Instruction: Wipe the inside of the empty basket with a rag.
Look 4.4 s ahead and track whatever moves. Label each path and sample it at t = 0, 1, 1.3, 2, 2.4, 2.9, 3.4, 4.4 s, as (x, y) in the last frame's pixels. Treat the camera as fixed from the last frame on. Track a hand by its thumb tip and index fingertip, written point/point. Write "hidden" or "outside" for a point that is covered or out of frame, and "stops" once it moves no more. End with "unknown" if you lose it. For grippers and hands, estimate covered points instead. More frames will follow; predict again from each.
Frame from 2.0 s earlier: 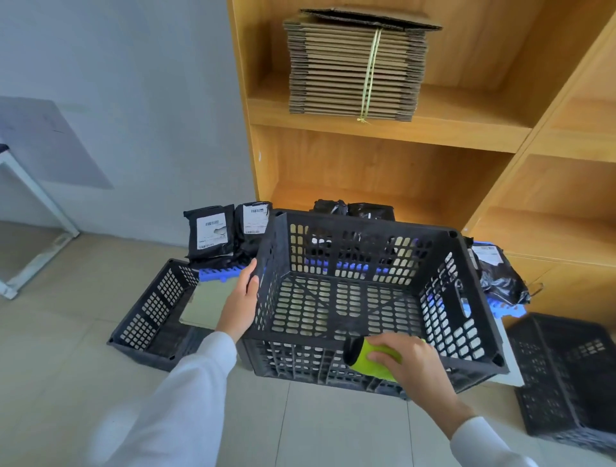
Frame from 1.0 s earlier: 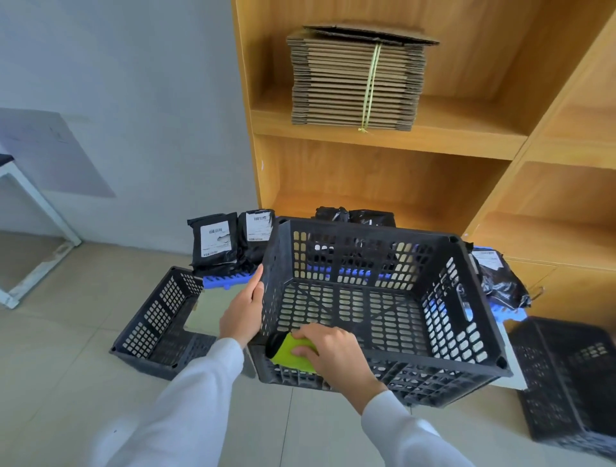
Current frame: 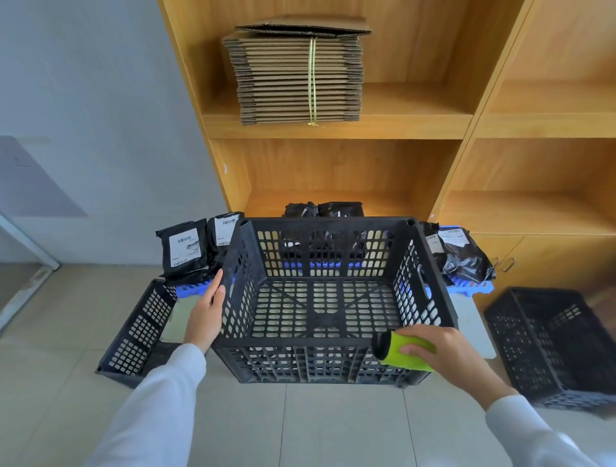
lime green rag with black edge: (401, 350) (249, 351) (234, 353) (272, 295) (277, 287) (261, 290) (254, 275) (249, 267)
left hand: (221, 286)/(223, 270) (216, 286)/(217, 268) (217, 285)/(219, 266) (226, 260)/(228, 244) (227, 256)/(230, 238) stops
right hand: (400, 345)/(396, 332) (243, 345)/(252, 333) (226, 342)/(236, 331) (268, 277)/(276, 274) (277, 284)/(280, 273) (262, 285)/(265, 276) (252, 269)/(256, 268) (248, 258)/(253, 254)

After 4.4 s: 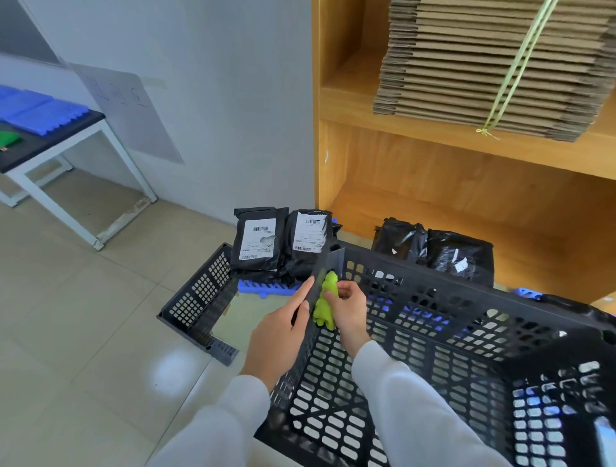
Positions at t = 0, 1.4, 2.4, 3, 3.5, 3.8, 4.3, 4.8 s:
lime green rag with black edge: (325, 302) (317, 321) (316, 350) (310, 348) (304, 350) (306, 361) (309, 373) (298, 378)
right hand: (326, 291)/(334, 286) (314, 312)/(320, 312) (314, 345)/(323, 343) (312, 340)/(322, 336) (306, 343)/(319, 337) (310, 355)/(320, 348) (306, 366)/(318, 362) (295, 370)/(309, 364)

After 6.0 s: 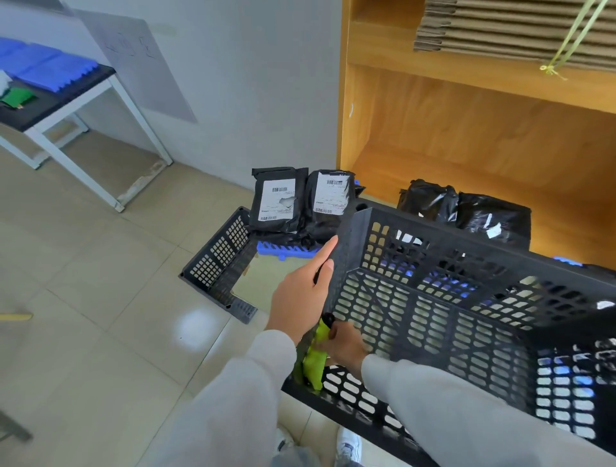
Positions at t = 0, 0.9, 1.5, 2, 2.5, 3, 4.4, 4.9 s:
lime green rag with black edge: (317, 355) (310, 358) (316, 370) (321, 382) (324, 384) (320, 382) (326, 385) (326, 384)
right hand: (316, 347)/(330, 340) (304, 347)/(321, 340) (312, 364)/(311, 349) (327, 365)/(324, 367) (322, 372)/(321, 370) (312, 375)/(307, 358) (340, 380)/(325, 371) (336, 387)/(322, 373)

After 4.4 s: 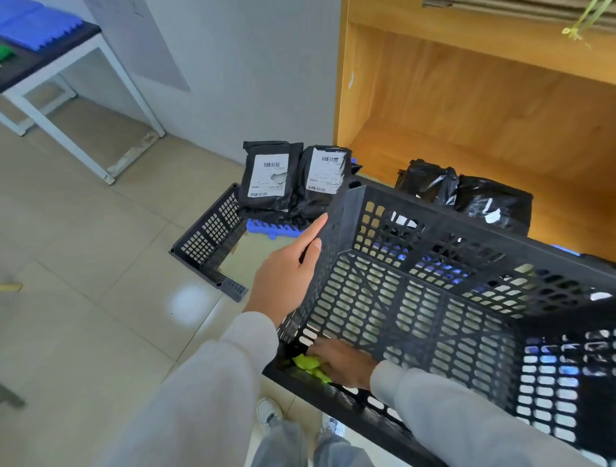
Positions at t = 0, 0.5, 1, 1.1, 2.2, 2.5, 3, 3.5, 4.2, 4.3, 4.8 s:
lime green rag with black edge: (311, 366) (308, 367) (328, 379) (330, 380) (348, 385) (375, 404) (385, 410) (380, 401) (363, 395) (364, 395) (398, 420)
left hand: (316, 239)/(326, 212) (317, 240)/(327, 213) (317, 239)/(330, 214) (319, 239)/(331, 215) (315, 240)/(328, 216) (313, 242)/(326, 217) (326, 287)/(335, 262) (354, 327)/(365, 326) (339, 320)/(350, 320) (340, 322)/(351, 321) (340, 324)/(352, 327)
right hand: (324, 362)/(310, 352) (318, 370)/(305, 355) (344, 389)/(329, 379) (342, 387)/(328, 372) (357, 391)/(345, 372) (392, 414)/(377, 394) (400, 425)/(386, 397) (386, 409)/(368, 381) (370, 395)/(356, 377) (369, 395)/(356, 381) (413, 430)/(402, 417)

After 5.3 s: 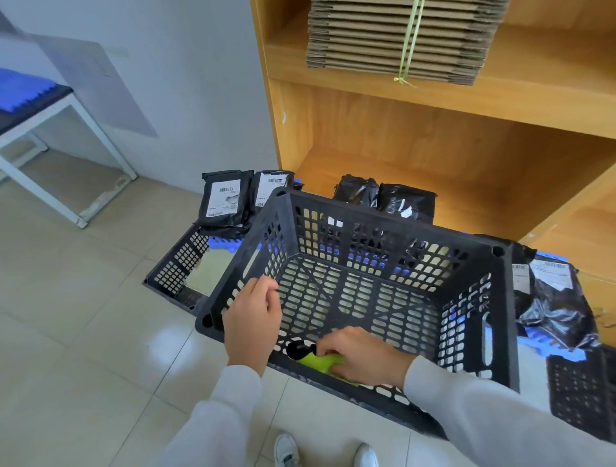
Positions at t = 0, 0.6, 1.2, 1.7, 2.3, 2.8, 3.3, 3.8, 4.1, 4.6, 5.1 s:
lime green rag with black edge: (319, 361) (321, 370) (334, 368) (368, 378) (361, 379) (352, 384) (364, 383) (397, 389) (400, 390) (384, 391) (378, 395)
left hand: (267, 291)/(275, 291) (262, 288)/(270, 290) (268, 290)/(275, 293) (281, 293)/(279, 306) (337, 305)/(336, 318) (331, 302)/(330, 324) stops
right hand: (330, 366)/(317, 356) (332, 369)/(320, 362) (342, 373)/(333, 360) (374, 384)/(363, 364) (368, 383)/(356, 374) (357, 381)/(345, 374) (362, 384)/(356, 371) (399, 395)/(396, 379) (409, 394)/(402, 381) (384, 390)/(376, 377) (382, 391)/(373, 380)

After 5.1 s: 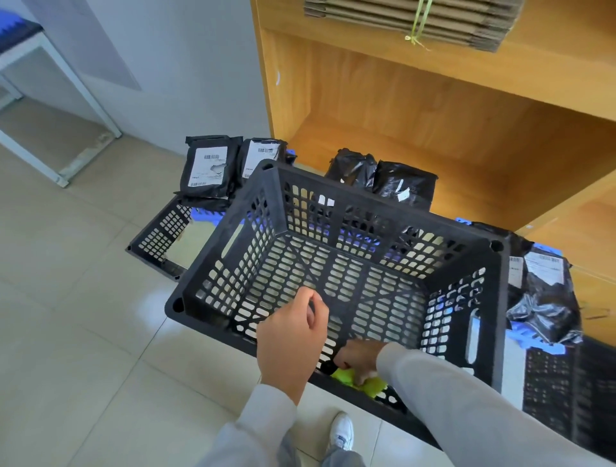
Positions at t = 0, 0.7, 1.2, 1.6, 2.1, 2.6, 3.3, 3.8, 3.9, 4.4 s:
lime green rag with black edge: (357, 381) (394, 395) (422, 401) (430, 386) (401, 368) (397, 381) (400, 399) (437, 414) (439, 416) (415, 407)
left hand: (313, 295)/(311, 314) (322, 301)/(318, 321) (388, 339)/(387, 332) (427, 385)/(427, 349) (396, 362)/(401, 346) (389, 379)/(394, 367) (405, 406)/(407, 391) (445, 426)/(446, 407) (448, 427)/(452, 409) (416, 410)/(416, 395)
right hand: (361, 378)/(353, 366) (394, 398)/(390, 387) (426, 403)/(413, 386) (421, 378)/(439, 362) (469, 324)/(519, 296) (483, 315)/(485, 316) (483, 317)/(484, 319) (481, 319)/(479, 321) stops

